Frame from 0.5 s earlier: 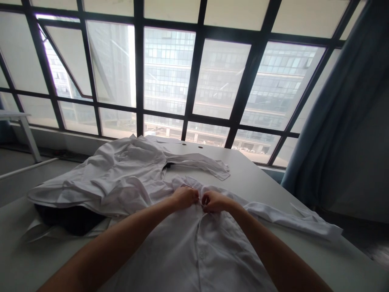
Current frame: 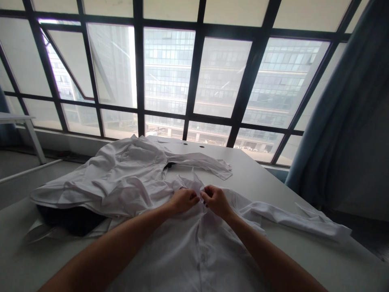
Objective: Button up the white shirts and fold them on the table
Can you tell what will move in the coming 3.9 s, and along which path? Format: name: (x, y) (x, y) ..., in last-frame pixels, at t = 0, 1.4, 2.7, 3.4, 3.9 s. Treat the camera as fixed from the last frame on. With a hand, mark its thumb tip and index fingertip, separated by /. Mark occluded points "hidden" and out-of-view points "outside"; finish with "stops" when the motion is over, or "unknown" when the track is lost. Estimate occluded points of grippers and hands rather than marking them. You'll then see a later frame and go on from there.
right hand: (201, 193)/(202, 198) (200, 201)/(202, 204) (200, 203)/(200, 205) (202, 202)/(200, 204) (202, 199)/(203, 204)

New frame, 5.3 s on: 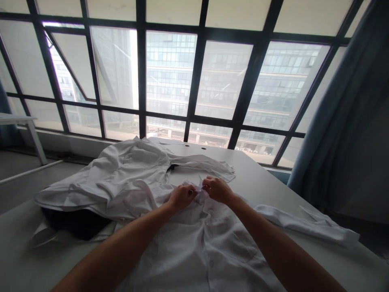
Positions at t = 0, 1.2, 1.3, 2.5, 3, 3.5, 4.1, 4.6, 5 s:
white button-up shirt: (204, 241) (207, 253) (207, 253) (207, 252) (207, 252) (207, 251) (205, 246) stops
left hand: (196, 192)/(196, 193) (203, 199)/(204, 198) (202, 199)/(204, 198) (202, 199)/(203, 200) (203, 199)/(202, 197) (202, 197)/(203, 196) (192, 181)/(193, 184) (195, 196)/(197, 196) (191, 193)/(193, 186)
right hand: (204, 188)/(204, 189) (206, 199)/(202, 195) (207, 198)/(202, 195) (206, 200)/(203, 199) (206, 200)/(202, 200) (206, 199)/(204, 201) (213, 186)/(213, 189) (219, 195)/(213, 192) (221, 207)/(221, 208)

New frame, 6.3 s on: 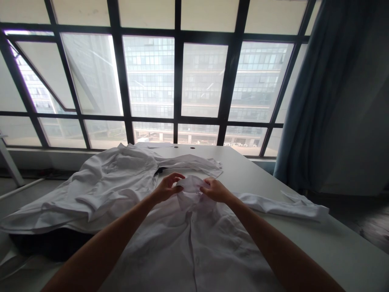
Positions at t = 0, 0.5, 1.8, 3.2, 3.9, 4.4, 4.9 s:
white button-up shirt: (191, 244) (191, 243) (191, 243) (192, 243) (192, 243) (192, 236) (192, 235)
left hand: (184, 188)/(185, 180) (176, 184)/(175, 185) (187, 185)/(189, 184) (182, 189)/(185, 190) (182, 185)/(178, 184) (176, 174)/(171, 175) (175, 178)/(172, 174)
right hand: (202, 188)/(202, 189) (205, 183)/(203, 180) (207, 192)/(201, 179) (201, 193)/(198, 195) (189, 192)/(200, 196) (206, 180)/(206, 179) (207, 177)/(210, 170)

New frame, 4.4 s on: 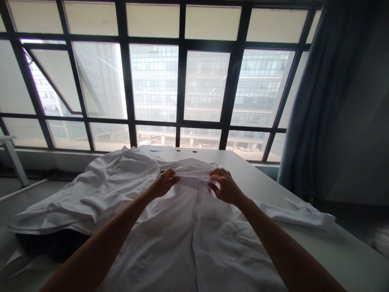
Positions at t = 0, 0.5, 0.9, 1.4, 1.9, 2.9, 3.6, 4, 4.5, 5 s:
white button-up shirt: (194, 241) (194, 240) (194, 237) (196, 219) (196, 234) (196, 231) (194, 233) stops
left hand: (179, 178)/(175, 178) (178, 181)/(175, 177) (175, 176)/(172, 179) (175, 170)/(173, 171) (162, 187)/(159, 188) (199, 186)/(197, 185) (193, 188)/(201, 185) (194, 194)/(200, 191) (198, 191)/(193, 196) (195, 197)/(191, 198)
right hand: (209, 185)/(208, 184) (209, 181)/(213, 174) (211, 177)/(212, 183) (205, 167)/(207, 166) (229, 194)/(233, 195) (203, 185)/(199, 186) (202, 186)/(199, 188) (205, 194)/(201, 196) (203, 194)/(201, 196) (204, 197)/(203, 193)

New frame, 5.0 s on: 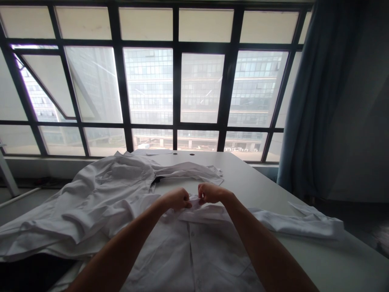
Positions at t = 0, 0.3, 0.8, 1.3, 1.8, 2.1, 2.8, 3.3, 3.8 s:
white button-up shirt: (191, 251) (192, 252) (193, 249) (192, 244) (190, 214) (191, 221) (190, 235) (191, 232) (192, 242)
left hand: (191, 206)/(186, 208) (195, 206)/(186, 206) (167, 198)/(164, 197) (159, 188)/(156, 187) (165, 162)/(163, 157) (172, 211)/(172, 198) (124, 206)/(125, 203) (89, 204)/(83, 209) (175, 225)/(172, 221)
right hand: (200, 206)/(199, 202) (200, 203)/(200, 196) (204, 202)/(211, 202) (222, 187)/(223, 189) (211, 163)/(215, 159) (206, 209)/(209, 196) (223, 231)/(221, 216) (223, 232)/(221, 217) (219, 231)/(216, 219)

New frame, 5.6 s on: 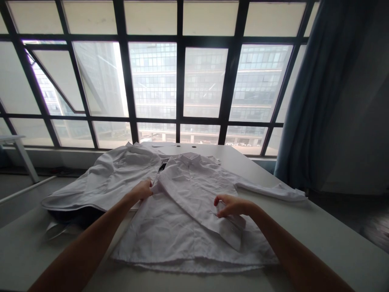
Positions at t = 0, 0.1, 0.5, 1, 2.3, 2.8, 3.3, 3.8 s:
left hand: (152, 194)/(152, 189) (152, 198)/(152, 192) (157, 177)/(160, 175) (152, 181)/(157, 182) (168, 165)/(165, 166) (175, 174)/(174, 167) (172, 172)/(168, 167) (176, 177)/(172, 171)
right hand: (219, 218)/(215, 207) (224, 222)/(220, 215) (218, 212)/(216, 209) (223, 217)/(221, 215) (203, 211)/(199, 196) (197, 217)/(193, 200) (196, 219)/(193, 201) (202, 205)/(198, 197)

